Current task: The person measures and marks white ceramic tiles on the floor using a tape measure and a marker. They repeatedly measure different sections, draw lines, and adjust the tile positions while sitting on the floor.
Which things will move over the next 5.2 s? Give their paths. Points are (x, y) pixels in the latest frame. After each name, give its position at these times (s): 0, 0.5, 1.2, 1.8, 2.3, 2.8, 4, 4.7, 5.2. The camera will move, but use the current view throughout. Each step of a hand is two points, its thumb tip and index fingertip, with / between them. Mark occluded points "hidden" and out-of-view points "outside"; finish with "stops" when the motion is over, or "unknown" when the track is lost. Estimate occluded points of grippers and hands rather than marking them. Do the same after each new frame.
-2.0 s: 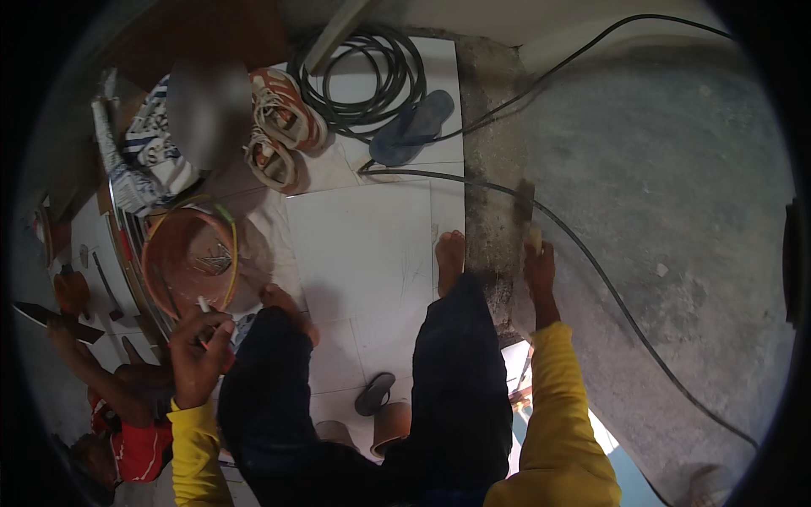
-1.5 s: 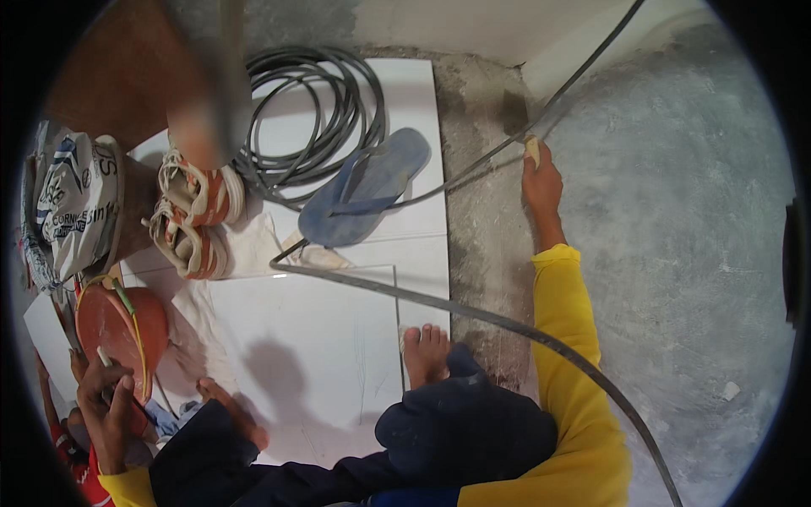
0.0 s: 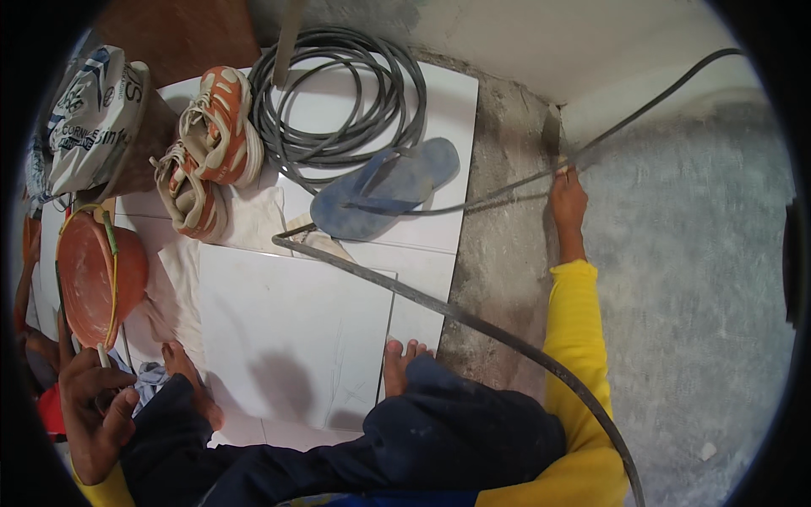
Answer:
black and white marker: (104, 360) (106, 360) (110, 364) (111, 366) (111, 371) (115, 377) stops
left hand: (129, 402)/(119, 386) (131, 407)/(121, 390) (135, 404)/(124, 392) (136, 405)/(124, 387) (131, 414)/(121, 396) (136, 424)/(126, 404) stops

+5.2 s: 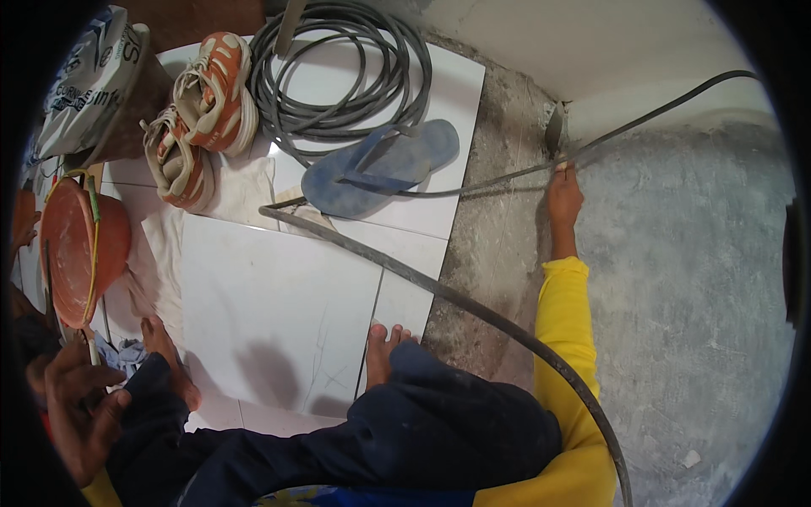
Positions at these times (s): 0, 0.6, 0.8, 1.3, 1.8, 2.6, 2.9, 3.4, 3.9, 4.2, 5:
wooden-handled trowel: (561, 153) (565, 156) (563, 158) (565, 167) (567, 159) (566, 157) (567, 157) (563, 166) (570, 159) (542, 249) (516, 236)
black and white marker: (94, 356) (95, 361) (95, 364) (96, 368) (97, 365) (98, 365) (98, 366) (99, 363) (104, 366) (124, 349) (422, 151)
left hand: (113, 410)/(101, 384) (119, 406)/(108, 387) (118, 416)/(107, 397) (116, 414)/(100, 391) (119, 414)/(105, 390) (117, 417)/(104, 390) (120, 421)/(103, 391) (117, 420)/(101, 385) (128, 415)/(117, 394) (144, 403)/(130, 378) (504, 142)/(501, 129)
right hand: (560, 169)/(571, 158) (562, 173)/(573, 163) (563, 178)/(574, 169) (563, 182)/(574, 170) (565, 173)/(574, 164) (564, 172)/(572, 162) (567, 169)/(576, 160) (565, 188)/(575, 178) (567, 176)/(575, 169) (527, 269)/(546, 253) (530, 136)/(521, 132)

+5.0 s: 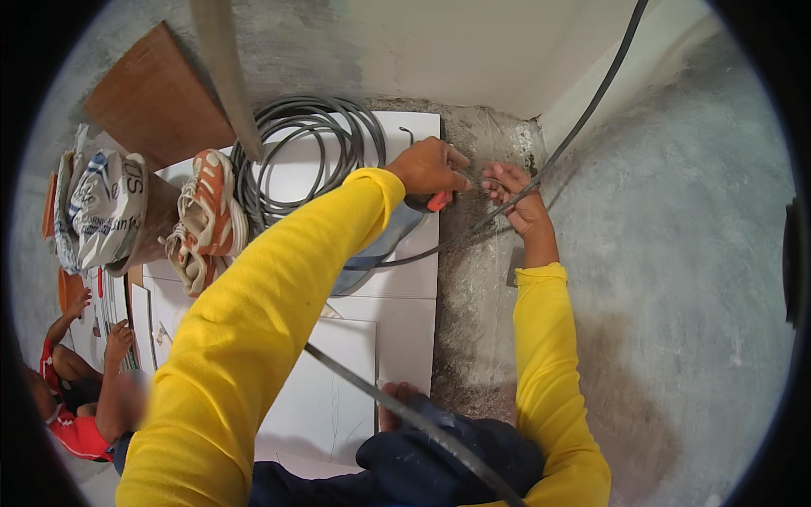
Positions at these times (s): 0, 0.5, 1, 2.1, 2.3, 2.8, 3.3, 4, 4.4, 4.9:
orange and black tape measure: (432, 200) (443, 195) (449, 199) (388, 134) (389, 132) (379, 129) (367, 126) (182, 361) (318, 423) (350, 385)
black and white marker: (367, 227) (471, 159) (492, 165) (534, 175) (536, 175) (536, 177) (560, 182) (467, 348) (343, 411) (340, 388)
left hand: (464, 186)/(463, 171) (486, 186)/(489, 139) (494, 175)/(456, 154) (397, 125)/(391, 133) (397, 122)/(386, 130) (395, 121)/(393, 126) (395, 112)/(379, 118) (198, 316)/(214, 327) (297, 399)/(310, 403) (309, 373)/(322, 375)
right hand: (503, 166)/(495, 163) (478, 163)/(473, 156) (477, 171)/(476, 167) (513, 172)/(514, 173) (517, 170)/(518, 172) (518, 171)/(518, 173) (542, 176)/(533, 174) (451, 339)/(448, 336) (329, 439)/(327, 399) (321, 415)/(327, 378)

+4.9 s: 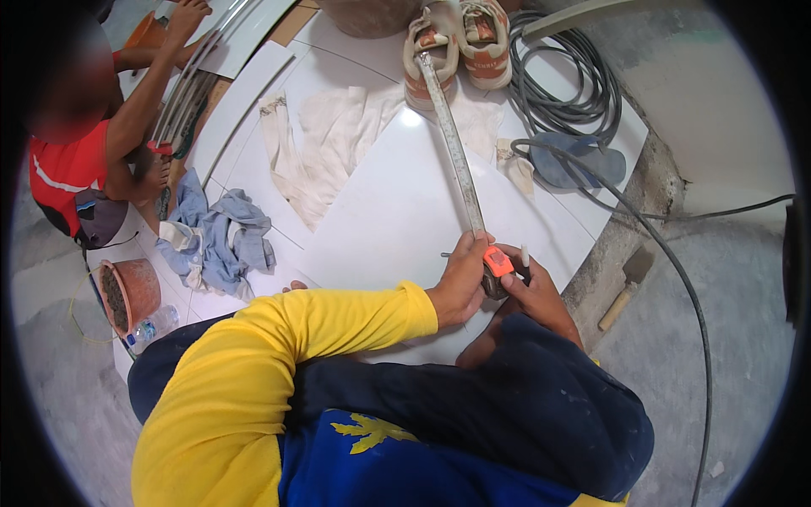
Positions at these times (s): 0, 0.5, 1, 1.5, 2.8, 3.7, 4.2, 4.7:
orange and black tape measure: (497, 269) (554, 271) (561, 263) (562, 257) stops
black and white marker: (525, 262) (545, 259) (562, 256) (576, 253) (535, 221) stops
left hand: (481, 234)/(493, 243) (516, 217)/(522, 227) (522, 207)/(523, 221) (398, 107)/(393, 98) (404, 107)/(396, 110) stops
right hand: (498, 279)/(495, 248) (546, 289)/(554, 249) (552, 277)/(563, 241) (554, 275)/(565, 235) (521, 204)/(520, 201) (515, 201)/(516, 198) stops

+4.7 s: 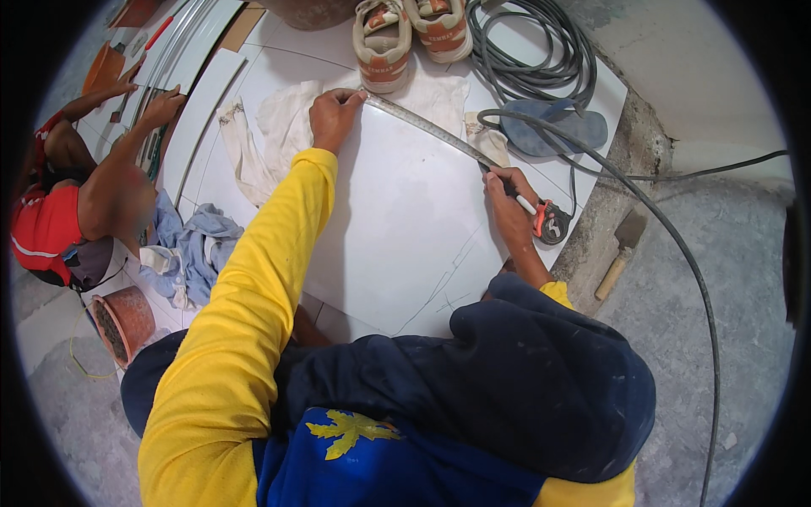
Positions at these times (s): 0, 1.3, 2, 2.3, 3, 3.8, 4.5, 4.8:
orange and black tape measure: (550, 223) (552, 228) (554, 222) (559, 206) (564, 207) (570, 208) (570, 213) (558, 213)
black and white marker: (512, 191) (571, 243) (568, 238) (574, 219) (573, 220) (578, 220) (583, 228) (584, 251)
large white tile with pen marks: (404, 224) (404, 224) (404, 224) (404, 224) (385, 220) (311, 191) (292, 162) (297, 148)
left hand: (363, 94)/(356, 97) (368, 95)/(356, 94) (344, 84)/(338, 85) (315, 143)/(309, 144) (316, 189)/(301, 200) (217, 152)/(229, 173) (200, 116)/(199, 133) (207, 115)/(198, 127)
right hand: (490, 176)/(491, 172) (546, 238)/(564, 210) (549, 240)/(564, 202) (551, 229)/(566, 189) (556, 224)/(575, 191) (560, 220)/(582, 192) (566, 231)/(585, 198) (560, 250)/(565, 228)

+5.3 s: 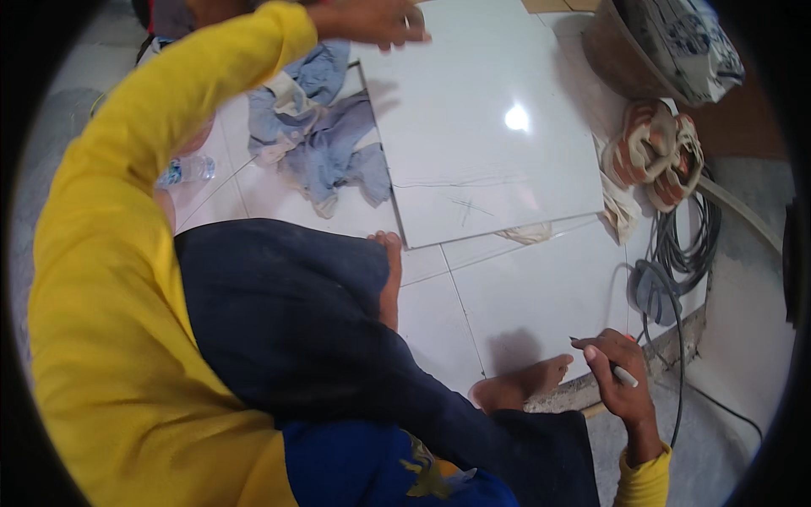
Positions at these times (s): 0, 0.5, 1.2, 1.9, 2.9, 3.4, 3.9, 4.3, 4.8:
orange and black tape measure: (618, 346) (618, 346) (618, 346) (618, 346) (618, 346) (617, 341) (616, 336) (540, 276) (435, 241)
black and white marker: (608, 364) (443, 220) (413, 204) (412, 203) (460, 192) (633, 327) (602, 312) (562, 294) (527, 229)
left hand: (422, 30)/(421, 22) (377, 183)/(383, 189) (390, 179)/(394, 186) (390, 179)/(394, 187) (385, 182)/(390, 189) (384, 177)/(386, 185) (407, 178)/(408, 182) (483, 267)/(494, 251) (445, 192)/(467, 225)
right hand: (591, 351)/(584, 344) (428, 209)/(430, 201) (398, 192)/(401, 186) (396, 190)/(401, 185) (444, 177)/(446, 170) (608, 336)/(619, 332) (619, 344)/(616, 341) (518, 301)/(555, 292) (532, 233)/(541, 202)

